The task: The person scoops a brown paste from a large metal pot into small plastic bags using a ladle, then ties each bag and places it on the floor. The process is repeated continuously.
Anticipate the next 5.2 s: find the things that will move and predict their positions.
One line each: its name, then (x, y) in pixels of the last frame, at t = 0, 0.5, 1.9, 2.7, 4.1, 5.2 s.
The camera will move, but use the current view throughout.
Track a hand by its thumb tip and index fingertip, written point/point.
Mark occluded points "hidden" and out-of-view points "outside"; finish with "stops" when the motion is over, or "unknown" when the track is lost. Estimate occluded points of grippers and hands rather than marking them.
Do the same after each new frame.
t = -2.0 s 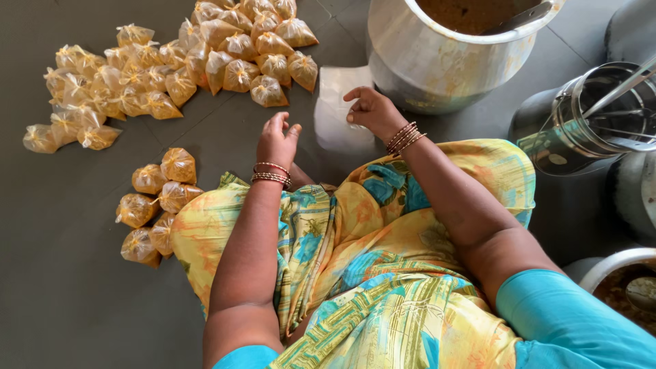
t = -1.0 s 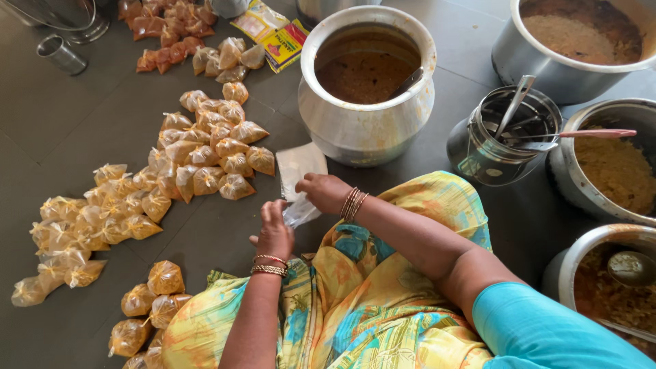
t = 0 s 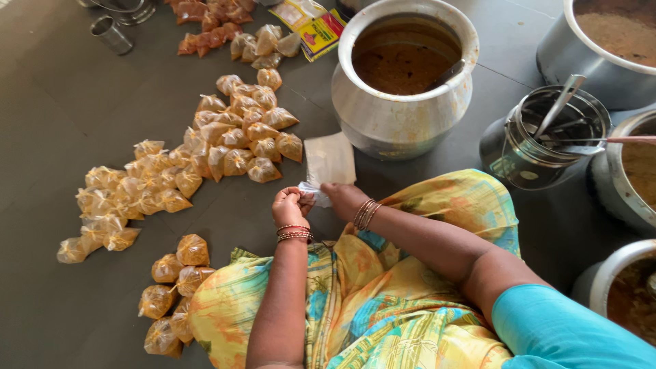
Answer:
small clear plastic bag: (314, 195) (322, 194) (327, 182) (333, 181) (337, 197) (346, 193)
steel ladle: (447, 75) (447, 75) (447, 75) (447, 75) hidden (396, 102)
left hand: (295, 193)/(295, 188) (289, 181)/(285, 173) (317, 197)/(308, 176) (322, 191)/(317, 166) (321, 199)/(319, 179) (326, 191)/(324, 169)
right hand: (335, 201)/(326, 190) (353, 179)/(336, 169) (352, 177)/(339, 163) (357, 180)/(340, 168) (436, 86)/(437, 77) (396, 107)/(392, 110)

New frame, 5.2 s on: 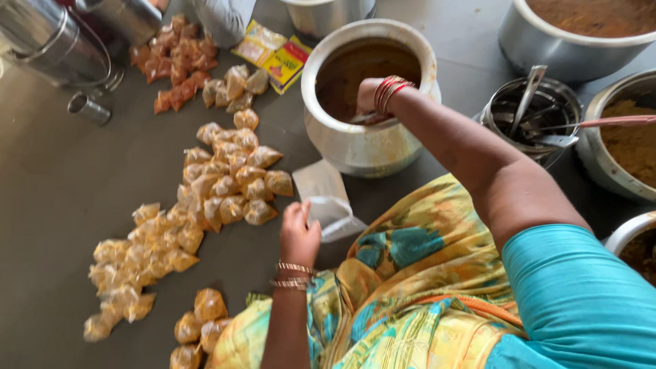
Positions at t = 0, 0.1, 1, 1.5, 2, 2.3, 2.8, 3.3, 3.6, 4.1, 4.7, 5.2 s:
small clear plastic bag: (334, 218) (328, 204) (334, 85) (345, 92) (342, 82) (334, 89) (332, 94) (321, 109) (324, 97) (335, 87) (337, 69) (334, 66)
steel ladle: (363, 118) (356, 108) (415, 35) (408, 58) (408, 57) (395, 71) (382, 91) (353, 104) (387, 61) (407, 41) (389, 44) (396, 39)
left hand: (314, 221)/(308, 199) (307, 208)/(301, 184) (310, 70)/(308, 57) (334, 71)/(330, 61) (339, 50)/(327, 29) (336, 55)/(322, 32) (330, 71)/(318, 45) (318, 89)/(305, 62) (319, 71)/(301, 48) (328, 52)/(312, 38) (327, 34)/(310, 19) (323, 27)/(304, 10)
right hand: (369, 116)/(366, 119) (369, 105)/(363, 106) (444, 41)/(437, 35) (442, 66)/(426, 53) (444, 64)/(438, 62) (429, 78)/(422, 69) (404, 79)/(405, 79) (380, 103)/(387, 104) (417, 66)/(412, 60) (442, 45)/(434, 40) (407, 40)/(405, 37) (430, 39)/(425, 34)

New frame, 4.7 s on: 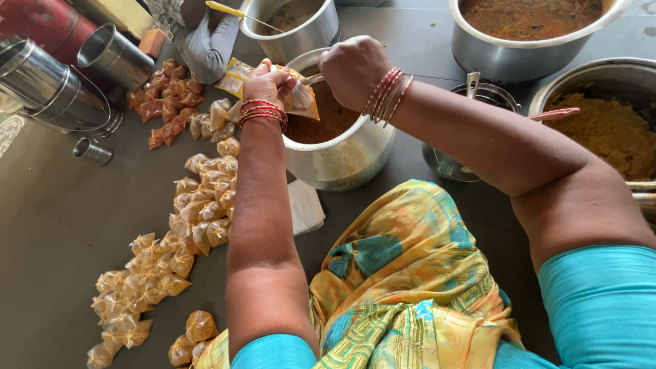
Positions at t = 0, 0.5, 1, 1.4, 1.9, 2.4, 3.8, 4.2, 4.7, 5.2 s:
small clear plastic bag: (300, 97) (297, 95) (297, 94) (293, 111) (290, 155) (298, 221) (312, 230) (310, 230) (315, 225) (308, 229)
steel ladle: (313, 79) (323, 72) (326, 47) (322, 85) (318, 120) (342, 105) stops
left hand: (285, 69)/(271, 57) (280, 64)/(265, 50) (276, 65)/(262, 51) (269, 91)/(256, 73) (271, 146)/(260, 123) (278, 226)/(269, 205) (288, 235)/(289, 233) (290, 236)/(280, 231) (298, 222)/(295, 224) (281, 227)/(279, 227)
right hand: (339, 71)/(339, 67) (362, 66)/(358, 63) (375, 61)/(371, 55) (361, 103)/(359, 93) (324, 119)/(329, 118) (314, 202)/(314, 202) (323, 209)/(322, 205) (322, 207)/(316, 204) (324, 204)/(320, 200) (323, 208)/(322, 205)

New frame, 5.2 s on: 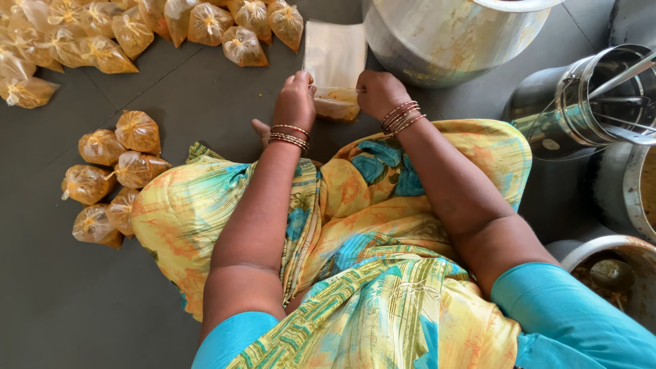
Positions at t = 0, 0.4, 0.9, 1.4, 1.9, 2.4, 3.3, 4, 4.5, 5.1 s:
small clear plastic bag: (336, 104) (340, 103) (335, 101) (349, 100) (328, 112) (325, 60) (328, 72) (313, 119) (318, 125) (327, 123)
left hand: (314, 80)/(312, 78) (312, 94)/(318, 96) (315, 90)/(319, 89) (333, 86)/(330, 87) (315, 71)/(304, 84) (309, 51)/(305, 53) (309, 75)/(302, 82) (312, 97)/(307, 104) (315, 107)/(309, 112) (314, 121)/(311, 120)
right hand: (363, 92)/(362, 88) (367, 91)/(359, 86) (360, 100)/(350, 80) (360, 91)/(371, 86) (362, 100)/(369, 99) (362, 50)/(360, 45) (356, 78)/(358, 78) (318, 134)/(313, 128) (321, 109)/(321, 112) (333, 108)/(327, 103)

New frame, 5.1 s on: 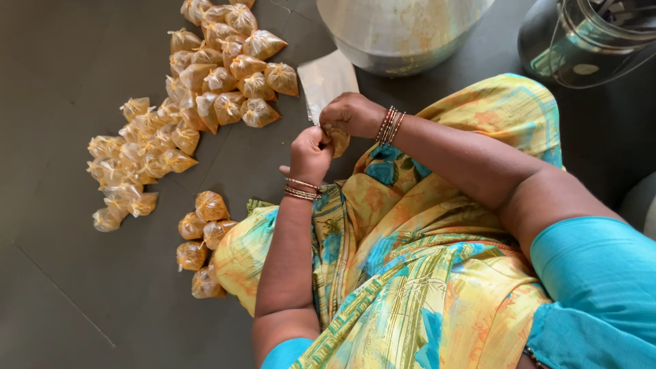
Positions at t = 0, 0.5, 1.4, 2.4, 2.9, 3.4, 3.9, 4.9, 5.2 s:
small clear plastic bag: (336, 138) (348, 143) (331, 138) (328, 120) (332, 126) (336, 133) (336, 141) (333, 145) (327, 152)
left hand: (329, 141)/(324, 142) (328, 136)/(332, 124) (322, 133)/(323, 134) (328, 125)/(331, 127) (333, 133)/(336, 131) (327, 131)/(325, 129) (327, 117)/(333, 130) (326, 126)/(326, 128) (314, 134)/(309, 136)
right hand: (333, 125)/(324, 124) (333, 130)/(329, 129) (333, 129)/(330, 119) (332, 139)/(335, 127) (330, 142)/(338, 134) (344, 129)/(348, 124) (340, 141)/(344, 134) (322, 131)/(327, 126) (318, 135)/(314, 130)

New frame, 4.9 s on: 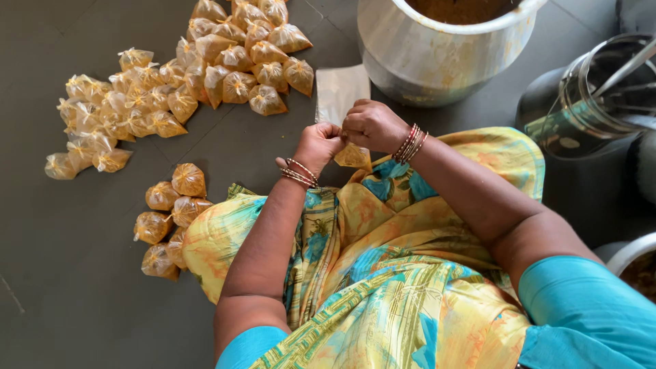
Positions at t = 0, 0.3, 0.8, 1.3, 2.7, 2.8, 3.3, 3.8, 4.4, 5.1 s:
small clear plastic bag: (352, 153) (351, 156) (359, 149) (344, 155) (335, 158) (335, 158) hidden hidden (357, 153) (365, 146)
left hand: (348, 135)/(347, 137) (342, 137)/(337, 137) (350, 140)/(347, 132) (338, 142)/(338, 138) (329, 148)/(329, 150) (329, 148)/(329, 151) (351, 144)/(338, 164) (330, 126)/(341, 154) (354, 136)/(350, 134) (360, 134)/(360, 129)
right hand: (349, 137)/(354, 133) (350, 137)/(347, 132) (351, 137)/(344, 133) (335, 147)/(335, 144) (341, 152)/(342, 149) (341, 152)/(343, 150) (338, 168)/(344, 151) (340, 165)/(345, 148) (358, 142)/(356, 135) (368, 133)/(369, 130)

